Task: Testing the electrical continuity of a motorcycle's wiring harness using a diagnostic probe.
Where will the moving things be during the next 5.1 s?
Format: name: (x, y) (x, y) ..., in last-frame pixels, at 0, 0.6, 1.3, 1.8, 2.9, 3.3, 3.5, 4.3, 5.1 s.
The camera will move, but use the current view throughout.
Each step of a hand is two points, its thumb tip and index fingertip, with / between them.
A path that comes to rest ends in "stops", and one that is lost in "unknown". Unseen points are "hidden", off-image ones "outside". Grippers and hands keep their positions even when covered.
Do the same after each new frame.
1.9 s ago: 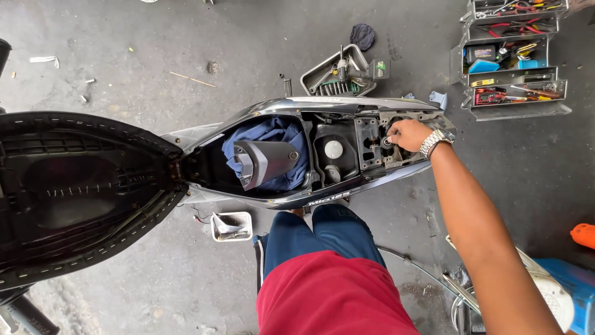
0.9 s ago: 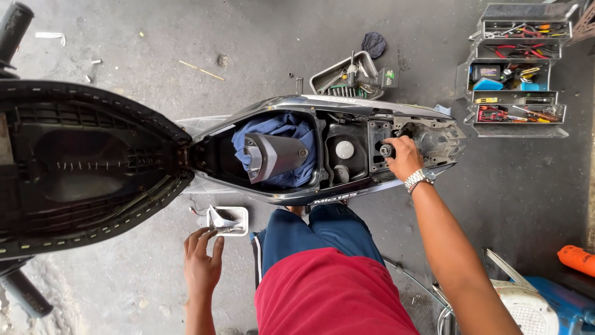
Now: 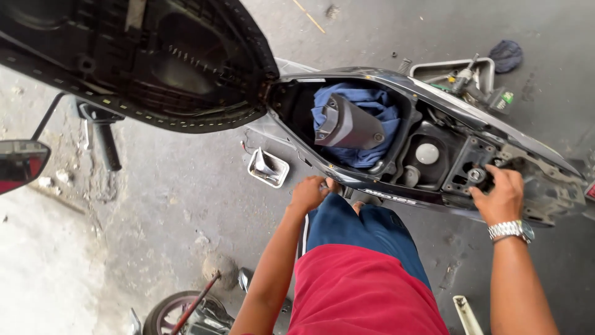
clear-handled test probe with black lead: (266, 176) (266, 176) (266, 176) (266, 176) hidden hidden hidden (274, 203) outside
left hand: (328, 189)/(326, 185) (287, 230)/(284, 231) (307, 237)/(306, 237) (311, 264)/(311, 265) (272, 153)/(270, 154) (268, 127)/(266, 130) (259, 136)/(255, 135) (222, 166)/(221, 164) (268, 193)/(262, 204)
right hand: (472, 188)/(488, 165) (474, 197)/(499, 170) (483, 214)/(513, 185) (488, 221)/(518, 198) (348, 210)/(348, 213) (285, 167)/(286, 169) (267, 144)/(267, 145) (249, 166)/(245, 170) unknown

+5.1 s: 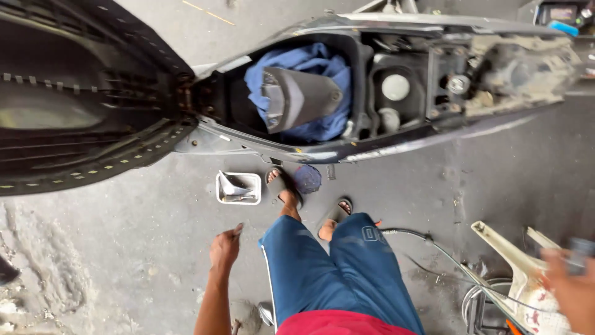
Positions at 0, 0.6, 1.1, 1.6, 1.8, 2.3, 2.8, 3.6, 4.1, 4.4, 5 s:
round black bulb socket on wire: (457, 85) (457, 85) (457, 85) (457, 85) (457, 85) (457, 85) (457, 85) (457, 85) (457, 85) (457, 85) (472, 85)
clear-handled test probe with black lead: (576, 256) (402, 265) (389, 240) (392, 255) (388, 259) (379, 258) (382, 255) (382, 251) (428, 241) (450, 224) (494, 181)
left hand: (243, 229)/(242, 244) (407, 270)/(404, 258) (385, 212)/(379, 201) (348, 148)/(352, 142) (337, 148)/(334, 137) (322, 131)/(315, 129) (326, 124)/(329, 120) (329, 128)/(319, 131) (380, 179)/(377, 179) (428, 107)/(432, 83) (474, 92)/(481, 65)

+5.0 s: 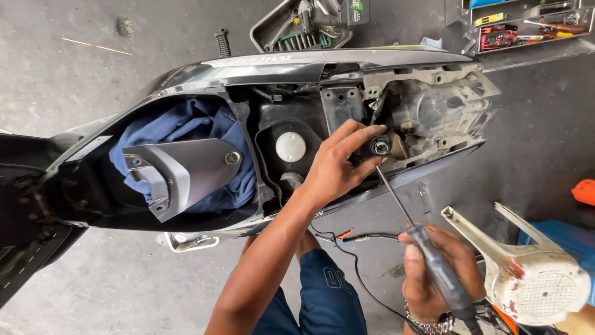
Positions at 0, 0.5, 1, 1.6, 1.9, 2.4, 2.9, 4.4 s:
clear-handled test probe with black lead: (430, 253) (442, 230) (445, 226) (446, 226) (447, 226) (447, 227) (447, 225) (453, 225)
right hand: (416, 243)/(427, 230) (421, 209)/(436, 202) (423, 202)/(438, 198) stops

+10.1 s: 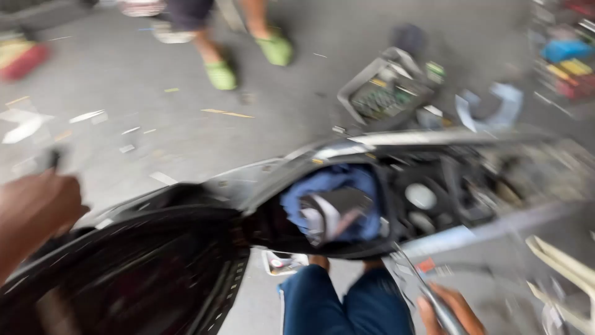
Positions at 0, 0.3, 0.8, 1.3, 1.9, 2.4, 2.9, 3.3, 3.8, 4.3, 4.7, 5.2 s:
round black bulb socket on wire: hidden (497, 197) (498, 191) (518, 186) (522, 189) stops
clear-handled test probe with black lead: (439, 309) (493, 326) (552, 288) (572, 256) (570, 247) stops
left hand: (85, 209)/(60, 222) (338, 232)/(344, 217) (472, 197)/(498, 180) (509, 199)/(511, 178) (513, 201)/(515, 179) stops
right hand: (425, 298)/(426, 290) (469, 303)/(485, 300) (528, 267)/(538, 252) (546, 229)/(541, 224) (541, 219)/(539, 214) stops

